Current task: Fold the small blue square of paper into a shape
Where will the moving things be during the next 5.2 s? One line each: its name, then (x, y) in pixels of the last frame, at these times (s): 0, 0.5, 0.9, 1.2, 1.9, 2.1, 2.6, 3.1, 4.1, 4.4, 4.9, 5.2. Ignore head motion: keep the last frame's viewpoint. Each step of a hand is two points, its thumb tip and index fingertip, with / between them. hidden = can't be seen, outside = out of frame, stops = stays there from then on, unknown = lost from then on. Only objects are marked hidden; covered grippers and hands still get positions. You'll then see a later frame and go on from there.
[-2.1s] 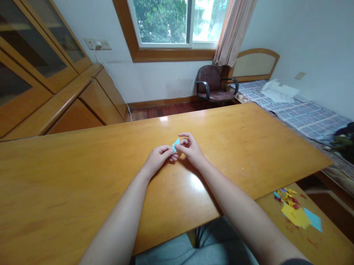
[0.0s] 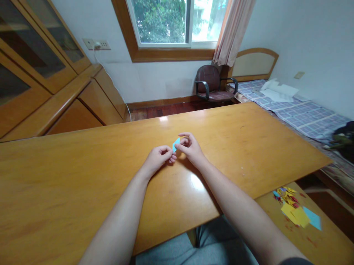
left hand: (176, 152)/(173, 157) (175, 151)/(175, 155) (175, 151)/(174, 155) (177, 153)/(175, 156) (177, 153)/(175, 158) (176, 153)/(174, 158) (175, 152)/(173, 157) (175, 153)/(173, 157) (176, 154)/(173, 153) (173, 150)/(172, 150) (169, 146)/(168, 147) (169, 146)/(169, 148)
right hand: (176, 145)/(180, 136) (176, 145)/(179, 137) (177, 142)/(179, 136) (175, 148)/(177, 137) (176, 147)/(179, 139) (176, 147)/(180, 138) (176, 146)/(180, 137) (178, 144)/(181, 137) (178, 142)/(180, 137) (177, 143)/(179, 137) (180, 138)/(179, 138) (179, 140)/(179, 141)

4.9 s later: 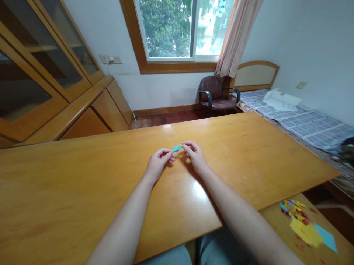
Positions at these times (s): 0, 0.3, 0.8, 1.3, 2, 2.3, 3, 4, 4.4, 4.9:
left hand: (173, 153)/(172, 154) (173, 153)/(173, 155) (175, 154)/(175, 157) (173, 154)/(172, 158) (170, 151)/(172, 156) (164, 147)/(169, 149) (176, 157)/(175, 163) (174, 155)/(173, 159) (173, 155)/(173, 159) (175, 157)/(175, 161)
right hand: (184, 146)/(183, 145) (183, 147)/(183, 148) (181, 149)/(180, 151) (180, 153)/(179, 147) (179, 154)/(177, 153) (180, 150)/(180, 152) (179, 153)/(178, 151) (179, 155)/(175, 154) (177, 156)/(175, 156) (178, 157)/(176, 158)

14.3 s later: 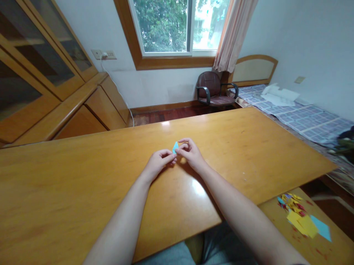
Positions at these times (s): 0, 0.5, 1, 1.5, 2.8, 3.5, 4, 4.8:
left hand: (177, 156)/(175, 160) (178, 157)/(175, 160) (177, 156)/(174, 160) (178, 156)/(175, 160) (176, 156)/(175, 159) (177, 157)/(173, 161) (177, 157)/(172, 161) (168, 150)/(168, 153)

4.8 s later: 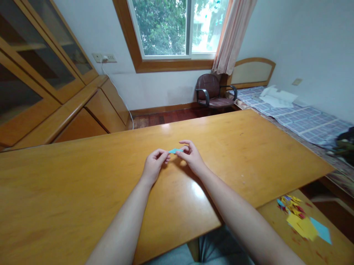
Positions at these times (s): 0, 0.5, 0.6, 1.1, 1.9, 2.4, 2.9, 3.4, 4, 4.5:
left hand: (168, 153)/(168, 157) (171, 154)/(171, 156) (170, 154)/(171, 155) (169, 154)/(171, 157) (171, 154)/(171, 155) (168, 153)/(171, 156) (164, 151)/(169, 154) (172, 155)/(172, 156) (173, 157)/(173, 153) (175, 158)/(172, 151)
right hand: (177, 153)/(181, 144) (176, 154)/(179, 147) (176, 154)/(178, 148) (176, 154)/(178, 147) (175, 154)/(175, 151) (175, 155)/(175, 152) stops

